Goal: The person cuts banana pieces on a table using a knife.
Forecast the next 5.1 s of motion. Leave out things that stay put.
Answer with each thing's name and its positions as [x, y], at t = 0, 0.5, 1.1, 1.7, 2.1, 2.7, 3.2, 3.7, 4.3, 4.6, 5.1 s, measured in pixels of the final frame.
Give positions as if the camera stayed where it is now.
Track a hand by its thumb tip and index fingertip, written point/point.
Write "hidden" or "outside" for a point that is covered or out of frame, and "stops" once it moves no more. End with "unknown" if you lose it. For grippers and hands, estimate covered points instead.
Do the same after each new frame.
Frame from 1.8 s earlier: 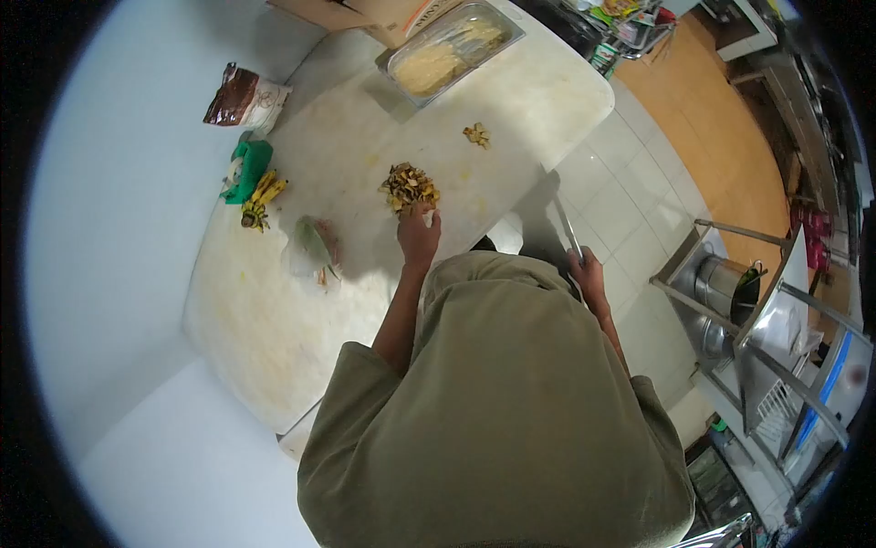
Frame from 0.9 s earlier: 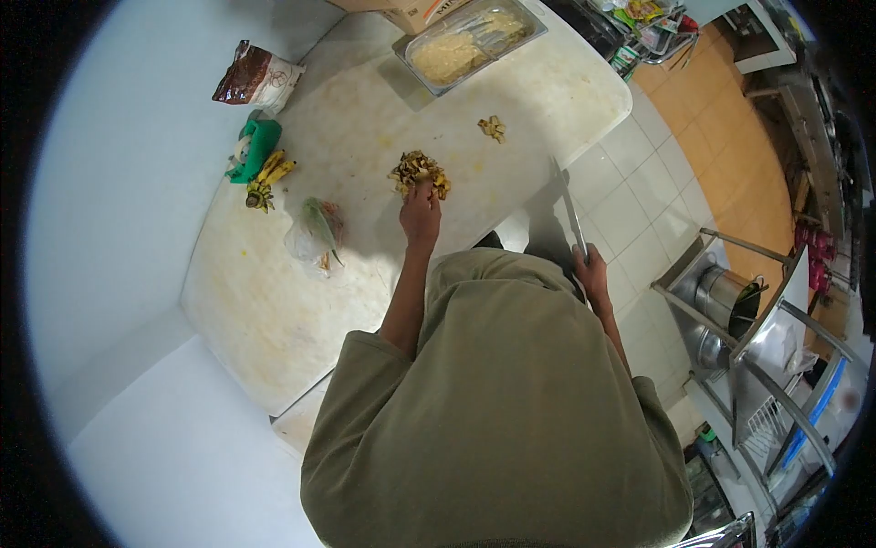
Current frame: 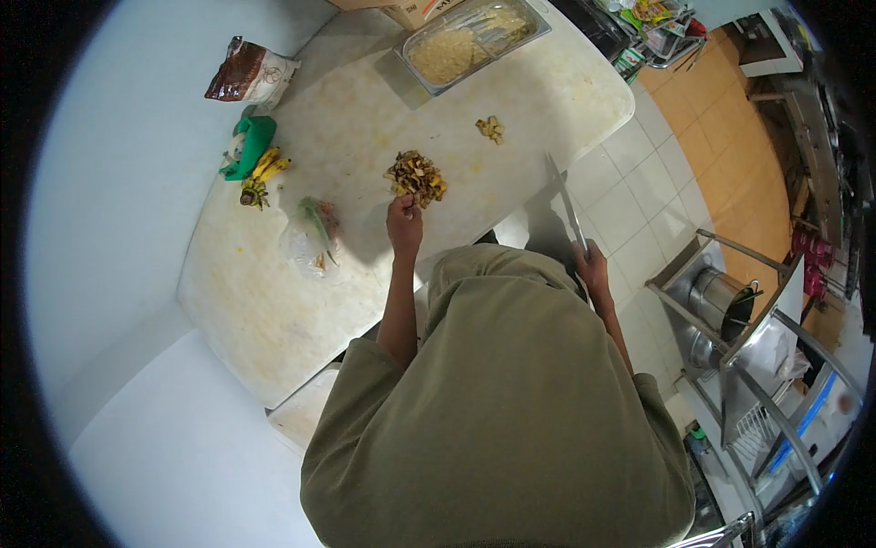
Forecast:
long kitchen knife: [572, 219] [573, 214] [572, 214] [572, 218] [543, 210] [537, 195] [558, 215] [550, 211] [546, 177] [523, 193] [555, 178]
left hand: [416, 205]/[409, 197] [422, 205]/[412, 198] [443, 171]/[430, 163] [424, 196]/[416, 192] [428, 212]/[414, 206] [421, 204]/[415, 200] [470, 149]/[460, 140] [429, 211]/[419, 208] [433, 207]/[424, 207] [434, 207]/[425, 206] [475, 150]/[473, 148]
right hand: [575, 243]/[579, 247] [577, 238]/[581, 243] [576, 240]/[580, 241] [573, 240]/[578, 242] [558, 239]/[565, 233] [552, 224]/[561, 221] [566, 241]/[573, 239] [565, 237]/[572, 234] [559, 205]/[567, 203] [544, 212]/[552, 205] [564, 204]/[573, 206]

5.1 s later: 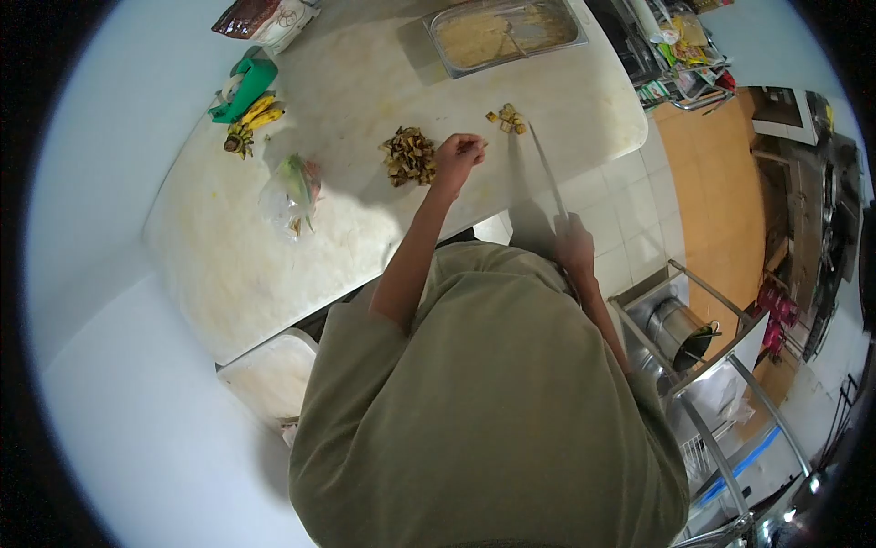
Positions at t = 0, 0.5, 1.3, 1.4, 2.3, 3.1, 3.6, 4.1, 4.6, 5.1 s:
long kitchen knife: [554, 189] [536, 185] [535, 213] [533, 212] [533, 215] [557, 189] [556, 179] [546, 184] [528, 194] [521, 193]
round banana slice: hidden hidden hidden [465, 151] [477, 132] stops
banana piece with peel: hidden hidden hidden hidden hidden hidden hidden [403, 173] [478, 160] [477, 161]
left hand: [482, 143]/[480, 141] [418, 171]/[412, 165] [444, 167]/[437, 160] [463, 146]/[459, 138] [427, 175]/[423, 171] [430, 173]/[423, 164] [425, 166]/[419, 165] [412, 174]/[404, 170] [476, 161]/[469, 161] [478, 167]/[472, 162]
right hand: [558, 217]/[565, 220] [543, 217]/[551, 219] [537, 243]/[542, 249] [536, 245]/[539, 244] [537, 244]/[545, 242] [566, 218]/[570, 218] [565, 209]/[568, 208] [556, 214]/[559, 213] [546, 225]/[551, 221] [538, 224]/[544, 220]

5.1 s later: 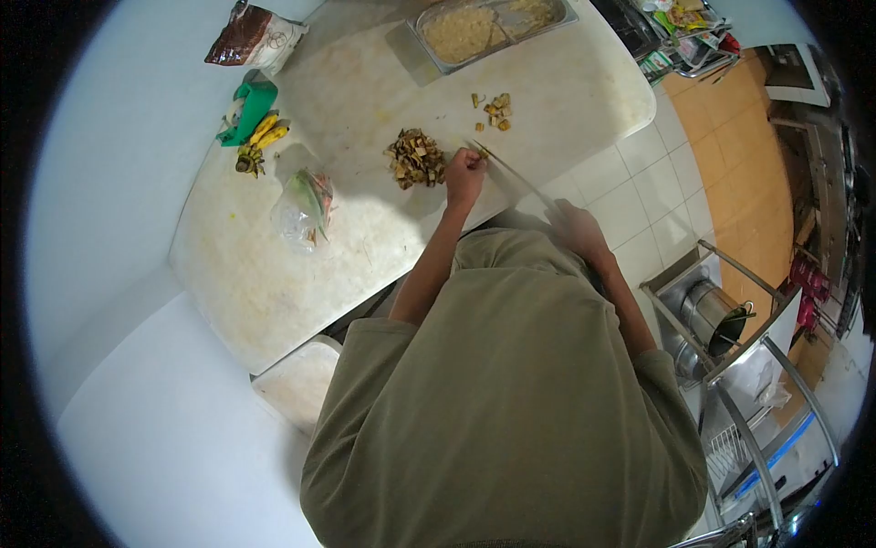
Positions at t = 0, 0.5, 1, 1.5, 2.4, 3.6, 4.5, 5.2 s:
banana piece with peel: [482, 155] [484, 155] [486, 153] [486, 152] [485, 152] [483, 146] [479, 128] [487, 121]
left hand: [484, 161]/[477, 157] [486, 160]/[478, 156] [485, 161]/[478, 156] [485, 161]/[479, 155] [484, 161]/[478, 156] [482, 157]/[473, 152] [481, 155]/[469, 136] [475, 144]/[468, 135]
right hand: [549, 214]/[556, 208] [550, 216]/[557, 210] [553, 215]/[558, 208] [554, 215]/[559, 209] [552, 215]/[558, 207] [549, 217]/[559, 213] [532, 208]/[543, 206] [538, 209]/[549, 206]

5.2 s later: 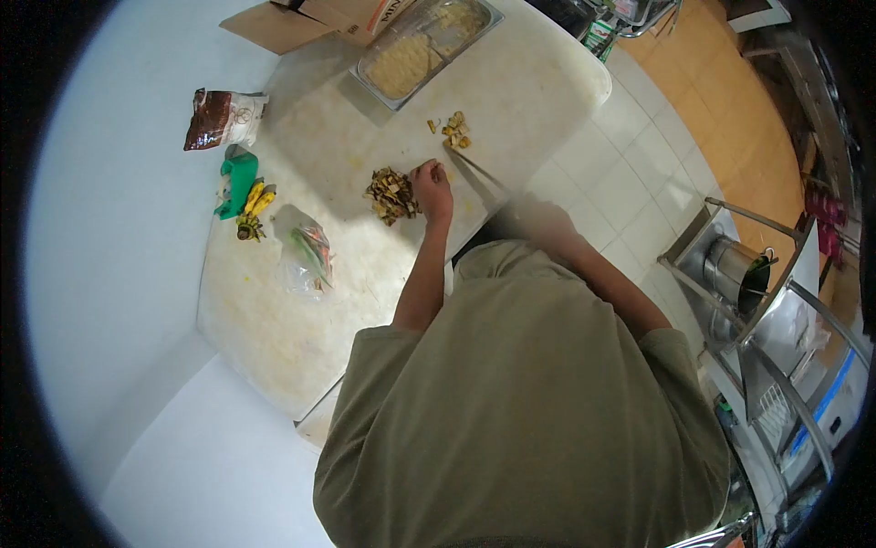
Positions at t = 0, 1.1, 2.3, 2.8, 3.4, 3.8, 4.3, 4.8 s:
long kitchen knife: [493, 179] [521, 183] [505, 188] [497, 202] [497, 202] [498, 199] [497, 200] [507, 166]
left hand: [440, 168]/[432, 161] [396, 191]/[384, 190] [445, 180]/[438, 173] [451, 192]/[443, 188] [449, 192]/[441, 189] [447, 191]/[439, 189] [449, 189]/[439, 189] [458, 187]/[450, 187]
right hand: [516, 214]/[527, 208] [540, 211]/[553, 217] [526, 211]/[539, 213] [522, 222]/[532, 219] [531, 221]/[538, 214] [535, 212]/[539, 204] [533, 216]/[538, 208] [531, 190]/[546, 188]

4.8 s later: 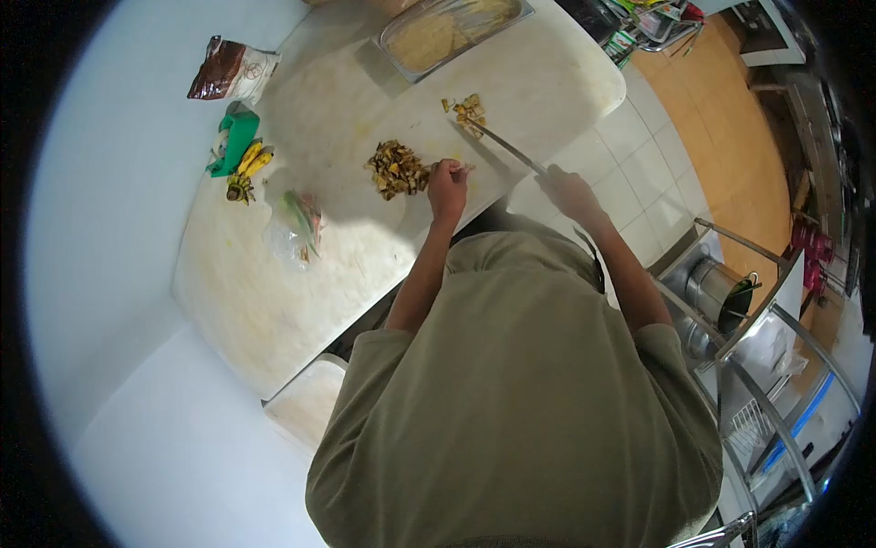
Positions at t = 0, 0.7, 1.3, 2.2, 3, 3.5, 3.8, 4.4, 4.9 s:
long kitchen knife: [517, 153] [526, 167] [513, 182] [532, 176] [542, 178] [542, 178] [550, 185] stops
left hand: [464, 168]/[457, 168] [419, 142]/[412, 143] [414, 190]/[406, 187] [454, 108]/[452, 102] [457, 123]/[452, 112] [443, 160]/[439, 154] [441, 130]/[437, 124] [438, 137]/[433, 131] [421, 174]/[419, 166]
right hand: [539, 180]/[553, 181] [555, 192]/[569, 189] [537, 205]/[549, 205] [547, 205]/[556, 210] [553, 206]/[563, 213] stops

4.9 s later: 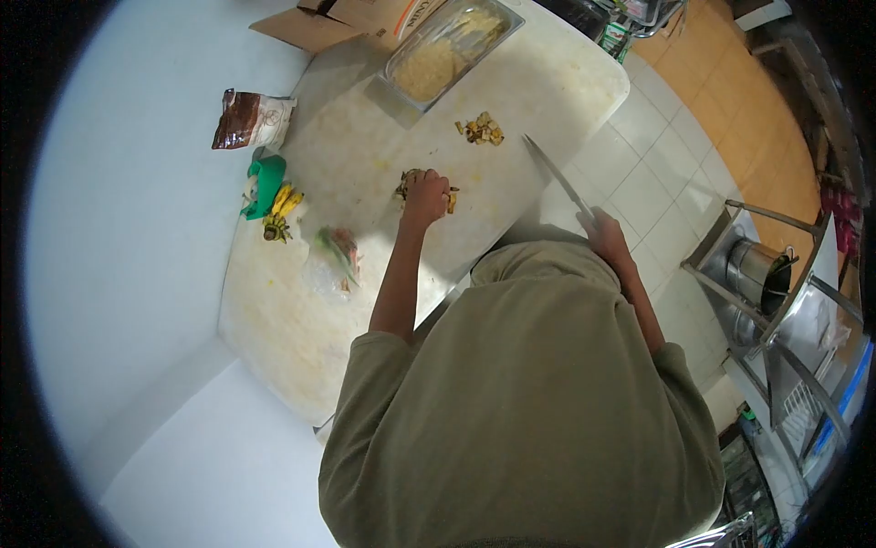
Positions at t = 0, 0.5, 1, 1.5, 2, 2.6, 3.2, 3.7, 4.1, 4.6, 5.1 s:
long kitchen knife: [571, 192] [565, 192] [564, 192] [566, 192] [570, 195] [565, 209] [574, 222] [570, 228] [554, 217] [525, 225] [523, 224]
left hand: [445, 197]/[443, 190] [458, 145]/[452, 134] [454, 199]/[450, 196] [473, 151]/[456, 151] [474, 163]/[466, 166] [461, 199]/[453, 188] [464, 180]/[460, 175] [462, 208]/[460, 202] [464, 194]/[462, 191] stops
right hand: [580, 214]/[589, 222] [577, 215]/[586, 221] [575, 214]/[585, 222] [579, 215]/[588, 223] [582, 221]/[591, 227] [578, 234]/[588, 239] [583, 246]/[592, 251] [578, 253]/[586, 260] [563, 247]/[572, 251] [543, 250]/[553, 245] [540, 245]/[552, 240]

